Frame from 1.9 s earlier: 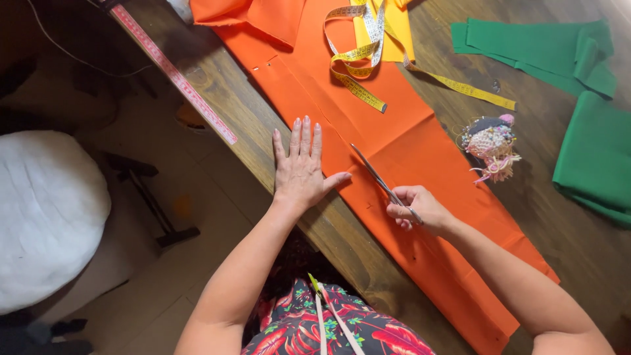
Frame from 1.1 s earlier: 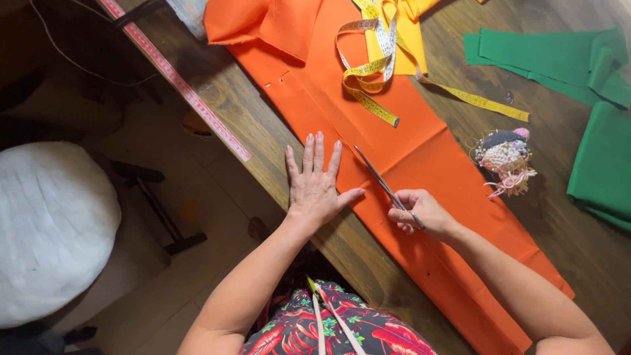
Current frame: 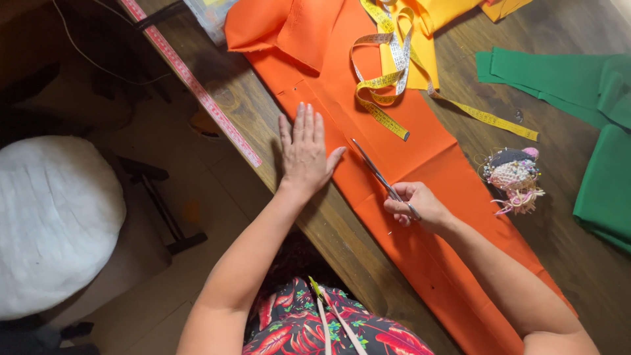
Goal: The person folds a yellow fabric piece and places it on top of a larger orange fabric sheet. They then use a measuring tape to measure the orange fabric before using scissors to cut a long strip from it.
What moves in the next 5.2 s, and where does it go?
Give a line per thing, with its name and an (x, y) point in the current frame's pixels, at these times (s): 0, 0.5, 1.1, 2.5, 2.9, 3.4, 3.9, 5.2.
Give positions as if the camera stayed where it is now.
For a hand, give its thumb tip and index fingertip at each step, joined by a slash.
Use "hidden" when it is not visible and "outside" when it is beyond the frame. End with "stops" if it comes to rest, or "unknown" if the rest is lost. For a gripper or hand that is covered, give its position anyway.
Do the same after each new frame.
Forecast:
metal scissors: (386, 185) (378, 177) (367, 162) (355, 155) (348, 147) (339, 136) (335, 128) (332, 121)
left hand: (346, 149)/(322, 117) (349, 154)/(316, 113) (348, 154)/(318, 113) (346, 170)/(318, 127) (347, 171)/(316, 127) (344, 172)/(314, 127) (342, 171)/(314, 127) (290, 162)/(304, 124)
right hand: (381, 203)/(389, 205) (372, 198)/(381, 199) (359, 180)/(368, 182) (346, 173)/(358, 177) (339, 166)/(351, 170) (327, 152)/(341, 157) (324, 148)/(339, 150) (330, 149)/(339, 146)

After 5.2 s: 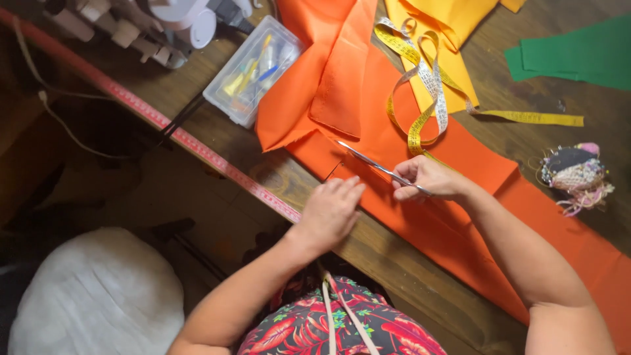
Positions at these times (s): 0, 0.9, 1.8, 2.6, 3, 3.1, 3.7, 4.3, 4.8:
metal scissors: (385, 171) (323, 189) (311, 207) outside outside (603, 345) (626, 331) outside outside
narrow orange fabric strip: (456, 248) (456, 248) (456, 248) (442, 284) (445, 285) (417, 263) (443, 288) (562, 268) (592, 288)
large orange fabric sheet: (458, 163) (458, 163) (458, 163) (458, 163) (458, 163) (441, 177) (418, 147) (396, 119) (396, 119)
left hand: (354, 222)/(360, 184) (306, 149)/(309, 147) (307, 143)/(310, 140) (367, 285)/(408, 259) (430, 251)/(449, 237) (473, 257)/(472, 213) unknown
right hand: (393, 202)/(398, 193) (309, 201)/(295, 208) (288, 220)/(281, 228) outside outside (565, 336)/outside (590, 332)/(628, 347) outside outside

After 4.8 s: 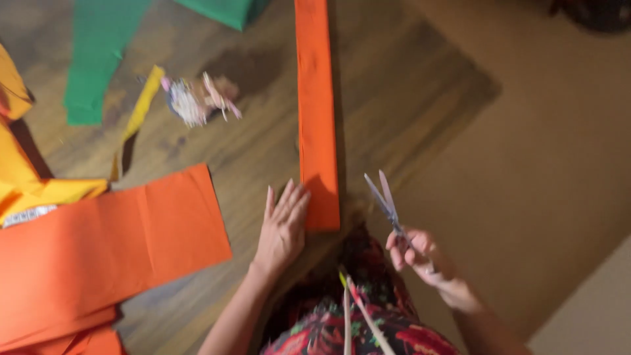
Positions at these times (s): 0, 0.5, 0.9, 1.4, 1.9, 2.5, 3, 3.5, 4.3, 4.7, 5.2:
metal scissors: (393, 217) (348, 275) (349, 270) (343, 254) (343, 256) (339, 265) (338, 256) (334, 262) (330, 260) stops
narrow orange fabric strip: (315, 99) (311, 168) (307, 177) (303, 151) (313, 158) (319, 170) (318, 173) (319, 190) (312, 187) (312, 181) (314, 176)
left hand: (302, 214)/(309, 192) (313, 240)/(315, 213) (317, 243)/(316, 213) (328, 201)/(322, 171) (337, 205)/(328, 172) (338, 216)/(329, 182) (337, 231)/(329, 195) (333, 255)/(326, 217) (308, 240)/(288, 237) (301, 221)/(288, 213) (290, 187)/(295, 198)
right hand: (404, 253)/(385, 241) (363, 306)/(332, 295) (366, 292)/(334, 282) (361, 276)/(326, 267) (364, 282)/(325, 273) (356, 294)/(328, 287) (358, 284)/(321, 272) (353, 292)/(319, 280) (346, 287)/(311, 277) stops

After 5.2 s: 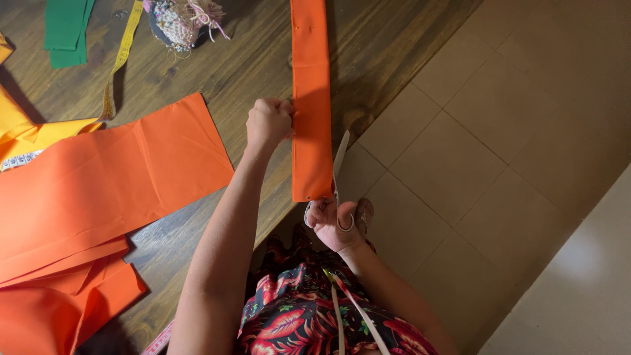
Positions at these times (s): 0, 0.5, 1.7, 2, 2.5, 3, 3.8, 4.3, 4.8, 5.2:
metal scissors: (335, 182) (335, 184) (334, 182) (335, 181) (335, 182) (335, 181) (335, 196) (333, 196) (334, 187) (335, 185)
left hand: (288, 107)/(294, 119) (301, 114)/(296, 117) (304, 114)/(308, 92) (314, 112)/(310, 95) (345, 114)/(327, 81) (310, 109)/(314, 81) (317, 118)/(321, 92) (319, 118)/(321, 93) (320, 119)/(321, 93) (320, 124)/(323, 98)
right hand: (355, 203)/(318, 203) (355, 203)/(320, 204) (354, 202)/(317, 202) (355, 200)/(319, 203) (354, 203)/(318, 202) (358, 201)/(317, 200) (349, 217)/(319, 217) (343, 218)/(320, 220) (350, 209)/(323, 208) (349, 204)/(324, 210)

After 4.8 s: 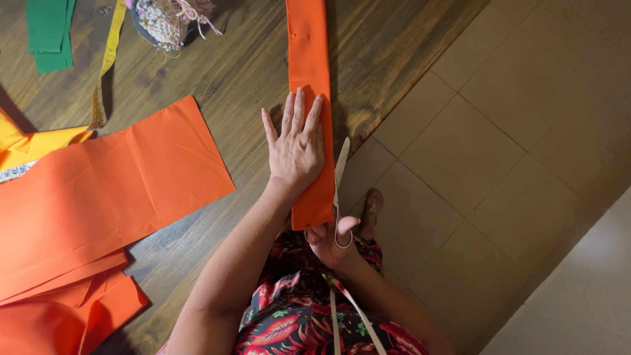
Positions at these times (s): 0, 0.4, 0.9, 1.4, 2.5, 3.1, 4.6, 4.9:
metal scissors: (336, 197) (337, 196) (339, 201) (340, 191) (335, 186) (342, 186) (338, 194) (340, 200)
narrow orange fabric strip: (310, 87) (312, 88) (313, 101) (312, 101) (311, 101) (312, 103) (312, 111) (313, 114)
left hand: (318, 126)/(319, 97) (319, 132)/(321, 103) (321, 146)/(322, 116) (321, 147)/(323, 117) (314, 148)/(290, 126) (307, 143)/(298, 120) (325, 123)/(321, 92) (327, 128)/(322, 96)
right hand: (353, 220)/(324, 219) (352, 216)/(325, 222) (358, 216)/(314, 202) (362, 210)/(320, 191) (358, 195)/(323, 203) (368, 198)/(325, 193) (356, 210)/(310, 193) (349, 226)/(314, 205)

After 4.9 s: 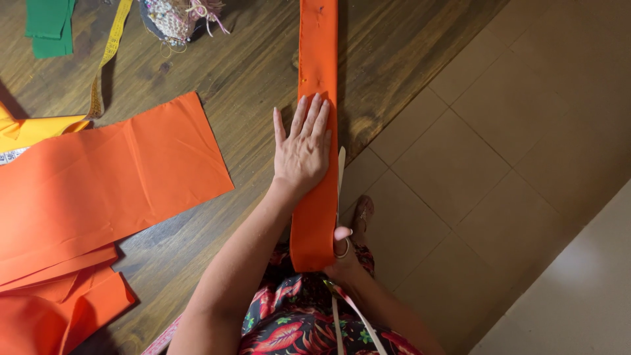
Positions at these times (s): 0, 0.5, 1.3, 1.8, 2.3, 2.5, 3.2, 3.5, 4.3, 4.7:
narrow orange fabric strip: (317, 118) (319, 128) (322, 130) (323, 131) (323, 133) (323, 131) (322, 146) (322, 132) (320, 129) (326, 133)
left hand: (330, 133)/(327, 102) (329, 154)/(328, 122) (332, 168)/(330, 134) (332, 170)/(330, 137) (332, 172)/(331, 138) (332, 171)/(331, 138) (332, 187)/(330, 156) (332, 132)/(328, 103) (328, 134)/(324, 105) (332, 161)/(331, 128)
right hand: (346, 231)/(312, 209) (348, 221)/(304, 198) (358, 215)/(314, 191) (354, 216)/(319, 211) (354, 216)/(317, 207) (350, 219)/(320, 217) (346, 231)/(325, 243) (347, 233)/(322, 231) (345, 219)/(321, 217) (357, 222)/(322, 218)

